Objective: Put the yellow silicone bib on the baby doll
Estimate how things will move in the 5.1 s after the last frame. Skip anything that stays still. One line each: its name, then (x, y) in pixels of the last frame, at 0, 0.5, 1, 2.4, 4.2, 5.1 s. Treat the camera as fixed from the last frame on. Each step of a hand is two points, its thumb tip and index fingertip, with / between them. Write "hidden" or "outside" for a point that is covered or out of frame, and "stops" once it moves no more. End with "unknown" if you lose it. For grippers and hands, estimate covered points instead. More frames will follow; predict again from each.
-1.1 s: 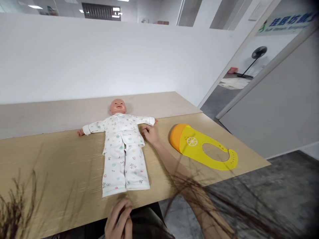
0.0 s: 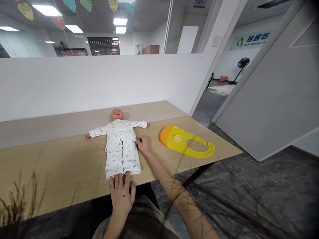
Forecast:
yellow silicone bib with orange pocket: (180, 140) (180, 140) (180, 140) (179, 139) (122, 151) (119, 123)
left hand: (129, 182)/(128, 172) (130, 178)/(128, 169) (130, 178)/(129, 171) (130, 179)/(129, 171) (100, 149)/(107, 148) (108, 111)/(107, 109)
right hand: (138, 140)/(136, 140) (139, 142)/(137, 142) (158, 152)/(158, 150) (183, 142)/(184, 138) (140, 134)/(132, 123) (124, 104)/(123, 102)

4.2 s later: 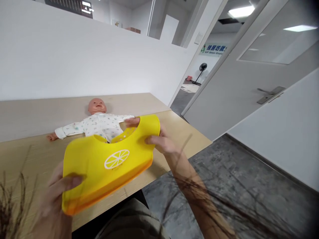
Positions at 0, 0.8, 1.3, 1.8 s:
yellow silicone bib with orange pocket: (114, 163) (102, 119) (99, 122) (100, 123)
left hand: (78, 164)/(88, 157) (85, 100)/(83, 98) (87, 109)/(86, 109) unknown
right hand: (149, 140)/(133, 123) (111, 93)/(108, 89) (107, 101)/(106, 99) (107, 106)/(106, 106)

